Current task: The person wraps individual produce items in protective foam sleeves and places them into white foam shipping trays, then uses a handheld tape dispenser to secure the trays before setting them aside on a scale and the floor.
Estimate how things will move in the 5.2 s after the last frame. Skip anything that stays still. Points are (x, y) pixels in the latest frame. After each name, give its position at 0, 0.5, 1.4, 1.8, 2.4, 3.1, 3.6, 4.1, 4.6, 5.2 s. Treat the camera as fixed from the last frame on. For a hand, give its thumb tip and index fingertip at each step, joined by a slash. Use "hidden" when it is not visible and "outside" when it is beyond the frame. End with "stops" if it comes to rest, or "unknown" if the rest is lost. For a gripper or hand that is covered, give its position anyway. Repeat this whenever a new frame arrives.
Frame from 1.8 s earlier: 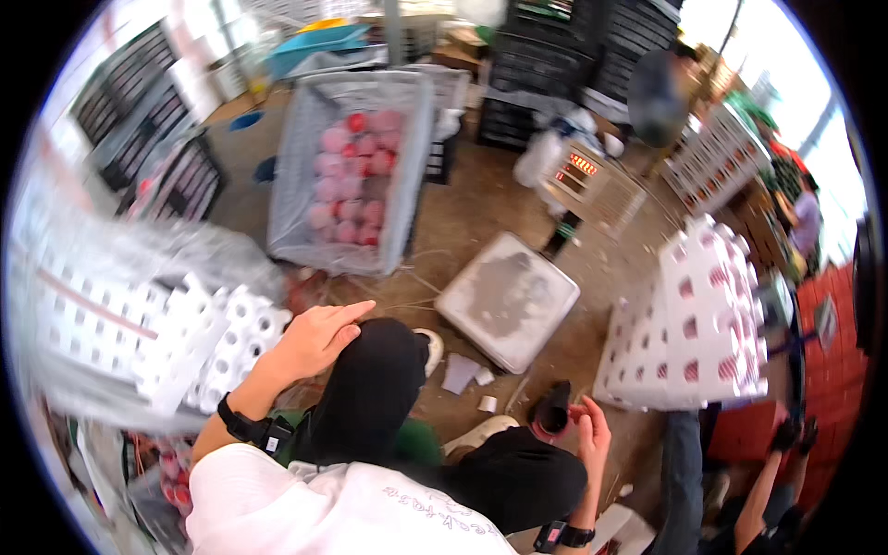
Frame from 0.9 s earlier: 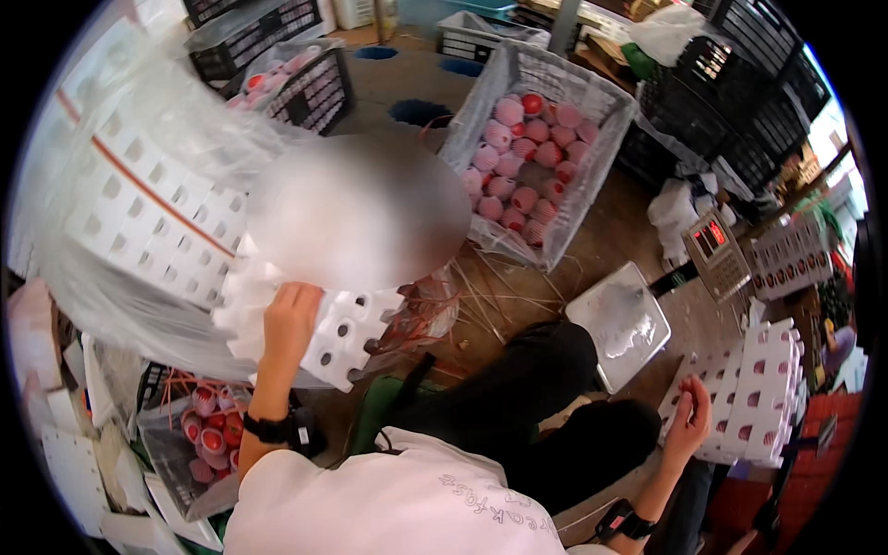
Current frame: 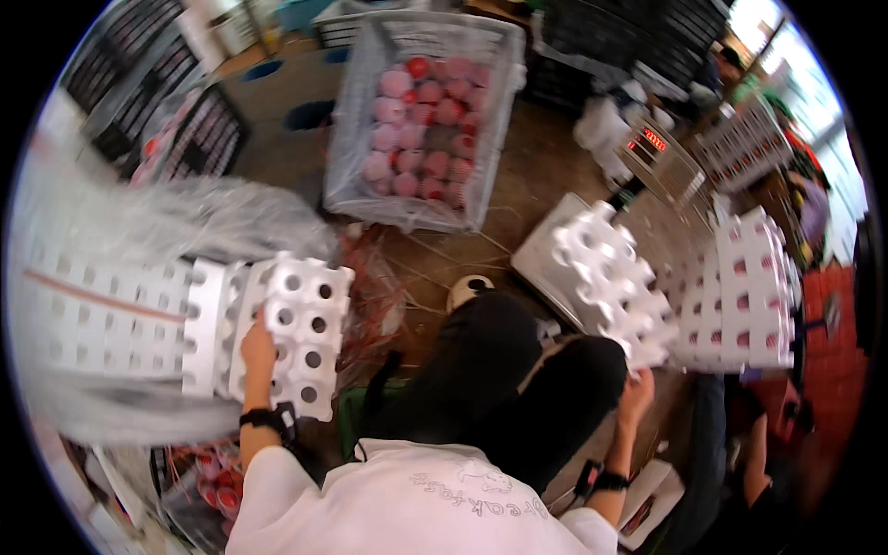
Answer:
white foam tray: (298, 333) (411, 168) (582, 267) (594, 255) (600, 251) (600, 251) (600, 251) (599, 246) (595, 250) (602, 261)
tomato in foam net: hidden hidden hidden hidden hidden (442, 79) (581, 224) (648, 238) (579, 205) (580, 207)
left hand: (268, 335)/(260, 307) (299, 148)/(313, 112) (488, 234)/(487, 228) (518, 252)/(512, 241) (425, 190)/(425, 169) (454, 85)/(438, 66) (555, 253)/(600, 220) (539, 259)/(563, 245) (551, 264)/(554, 262) (469, 145)/(467, 140)
right hand: (628, 370)/(633, 370) (615, 307)/(654, 279) (618, 327)/(614, 321) (654, 316)/(651, 308) (650, 360)/(657, 348) (622, 322)/(627, 308) (607, 242)/(580, 217) (642, 269)/(652, 226) (580, 223)/(587, 197) (586, 226)/(596, 202)

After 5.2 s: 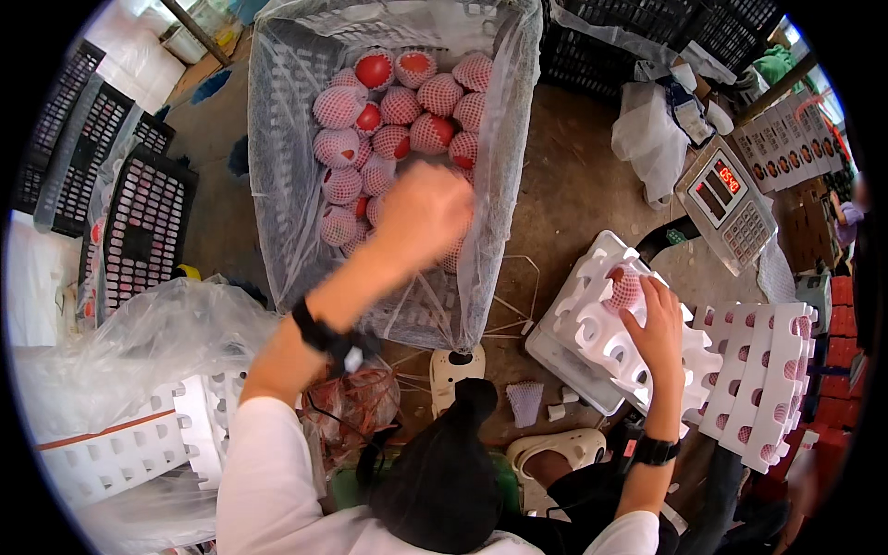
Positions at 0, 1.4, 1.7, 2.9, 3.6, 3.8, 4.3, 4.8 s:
tomato in foam net: hidden (538, 386) (553, 376) (515, 398) (537, 393) (572, 379) (691, 406) (673, 398)
left hand: (461, 212)/(458, 204) (502, 322)/(498, 324) (523, 377)/(529, 334) (501, 364)/(488, 362) (528, 368)/(538, 343) (562, 391)/(564, 318) (595, 354)/(612, 359) (604, 349)/(612, 351)
right hand: (627, 312)/(645, 277) (528, 376)/(525, 346) (543, 376)/(545, 338) (515, 398)/(511, 370) (521, 399)/(565, 349) (511, 415)/(575, 351) (672, 422)/(706, 392) (668, 406)/(679, 387)

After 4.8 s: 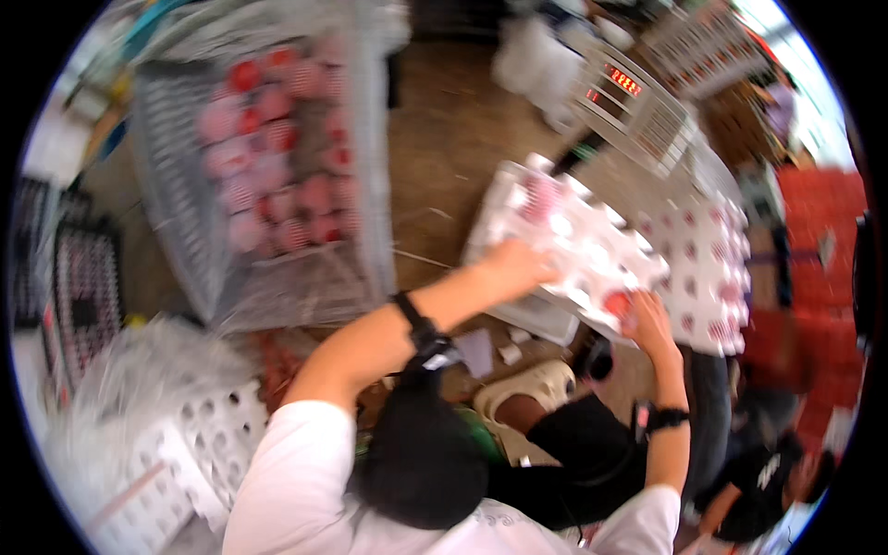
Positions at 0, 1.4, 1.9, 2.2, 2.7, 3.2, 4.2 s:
tomato in foam net: hidden (432, 313) (449, 326) (446, 305) (639, 270) stops
left hand: (532, 276)/(542, 277) (417, 333)/(430, 281) (431, 284)/(441, 277) (449, 285)/(456, 256) (412, 321)/(422, 283) (348, 312)/(357, 290) (239, 180)/(243, 146)
right hand: (624, 320)/(630, 299) (460, 299)/(434, 266) (442, 338)/(454, 287) (428, 340)/(470, 270) (637, 285)/(651, 253) (651, 274)/(659, 247) (469, 319)/(467, 313)

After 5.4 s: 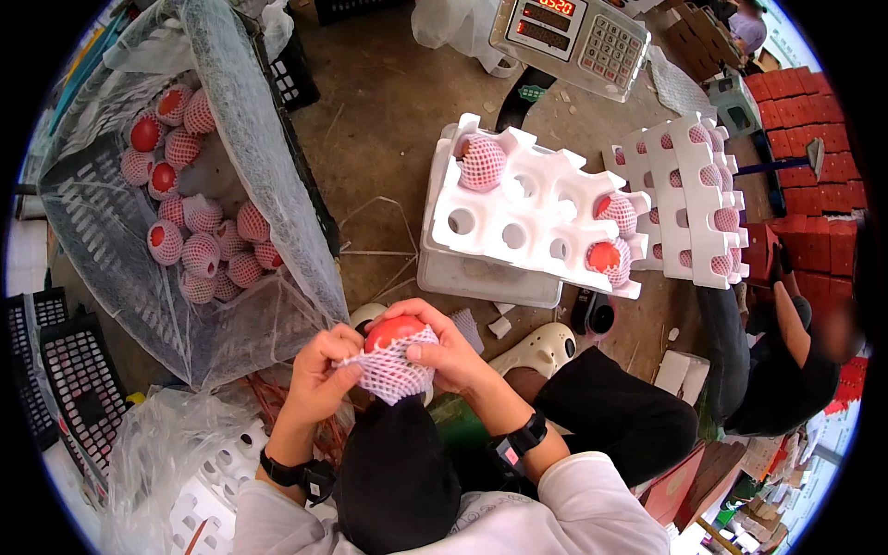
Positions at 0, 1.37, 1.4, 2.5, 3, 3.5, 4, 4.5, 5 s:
tomato in foam net: (395, 358) (414, 319) (443, 286) (466, 216) stops
tomato in foam net: hidden hidden hidden (325, 335) (363, 333) (547, 224) (537, 183) stops
tomato in foam net: hidden hidden hidden hidden (232, 281) (232, 281) (248, 278) (350, 345) (387, 354)
left hand: (366, 364)/(349, 361) (374, 326)/(370, 264) (375, 328)/(370, 265) (340, 388)/(304, 318) (360, 358)/(341, 337) (413, 362)/(417, 286) (267, 289)/(248, 262) (346, 377)/(336, 317) (332, 326)/(333, 296)
right hand: (409, 351)/(386, 314) (433, 344)/(441, 254) (448, 329)/(464, 236) (335, 367)/(320, 299) (374, 380)/(360, 311) (520, 252)/(567, 187) (544, 205)/(542, 157) (370, 302)/(342, 293) (370, 365)/(362, 308)

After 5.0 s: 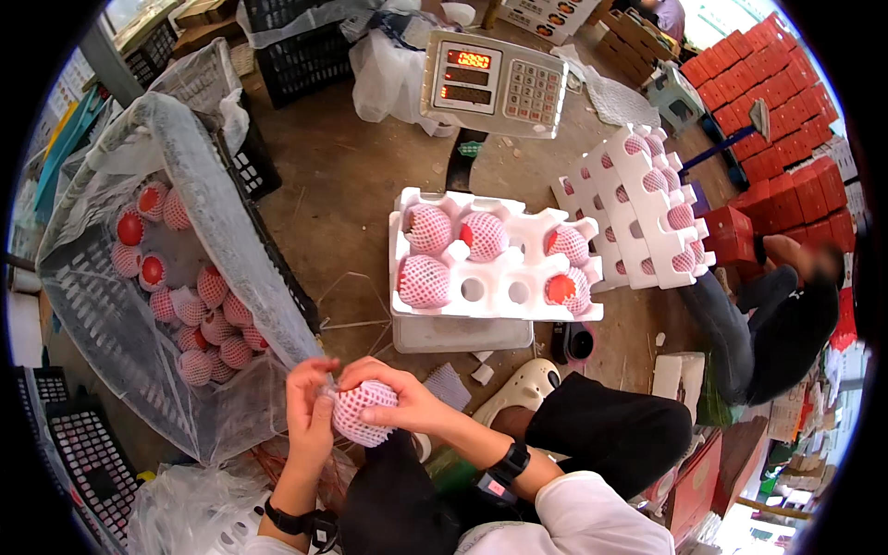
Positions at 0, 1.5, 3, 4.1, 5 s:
tomato in foam net: (364, 411) (528, 241) stops
tomato in foam net: hidden (193, 298) (392, 381) (342, 463) (360, 378)
white foam net sleeve: hidden (195, 296) (344, 376) (374, 421) (366, 377)
left hand: (318, 394)/(316, 368) (215, 306)/(185, 287) (344, 396)/(340, 365) (306, 472)/(352, 408) (356, 419)/(330, 343)
right hand: (357, 425)/(343, 376) (449, 334)/(438, 318) (393, 388)/(372, 344) (397, 381)/(354, 395) (375, 408)/(355, 373)

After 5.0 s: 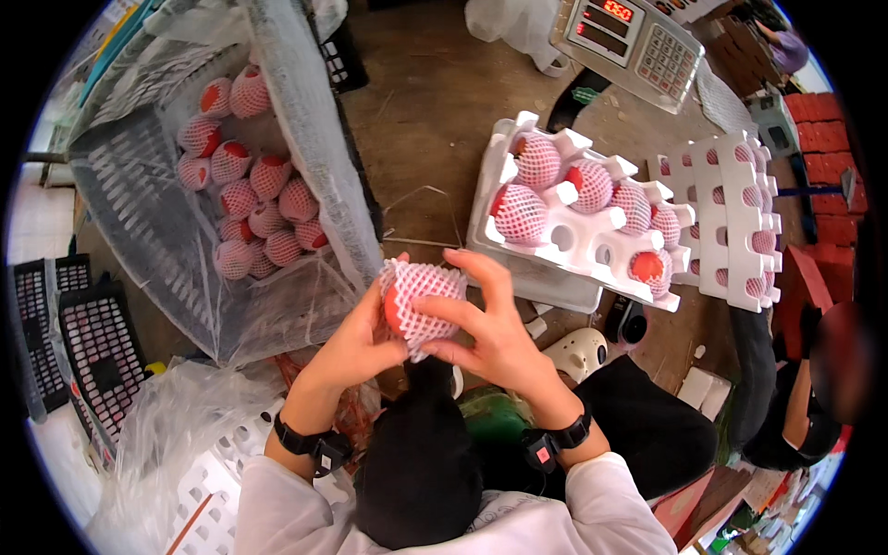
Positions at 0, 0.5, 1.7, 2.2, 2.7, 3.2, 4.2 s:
white foam tray: hidden hidden hidden (600, 158) (585, 176) (556, 220) (556, 220)
white foam tray: (586, 215) (586, 215) (584, 211) (532, 295) (549, 255) (544, 279) (544, 279)
tomato in foam net: (536, 161) (536, 161) (536, 161) (486, 223) (485, 201) (485, 180) (485, 180)
tomato in foam net: (649, 269) (649, 269) (649, 269) (599, 350) (611, 284) hidden hidden
tomato in foam net: (663, 226) (663, 226) (663, 226) (627, 303) hidden hidden hidden
tomato in foam net: (518, 212) (518, 212) (518, 212) (450, 276) (487, 227) (472, 235) (472, 235)
tomato in foam net: (587, 185) (587, 185) (587, 185) (546, 251) (543, 223) (538, 198) (538, 198)
tomato in foam net: (629, 208) (629, 208) (629, 208) (588, 280) hidden hidden hidden
tomato in foam net: (420, 302) (449, 326) (558, 236) (494, 318) (511, 284) (527, 249) (527, 249)
white foam net sleeve: (427, 302) (453, 329) (558, 236) (494, 318) (511, 284) (527, 249) (527, 249)
tomato in foam net: hidden hidden hidden hidden hidden (236, 206) (411, 309)
left hand: (413, 349)/(401, 257) (457, 374)/(440, 280) (601, 220)/(604, 199) (544, 302)/(547, 288) (536, 276)/(552, 248) (264, 242)/(257, 210) (379, 343)/(372, 329)
right hand: (435, 341)/(428, 297) (453, 376)/(471, 290) (667, 335)/(679, 304) (628, 249)/(641, 240) (652, 272)/(659, 256) (742, 339)/(767, 299) (398, 345)/(406, 273)

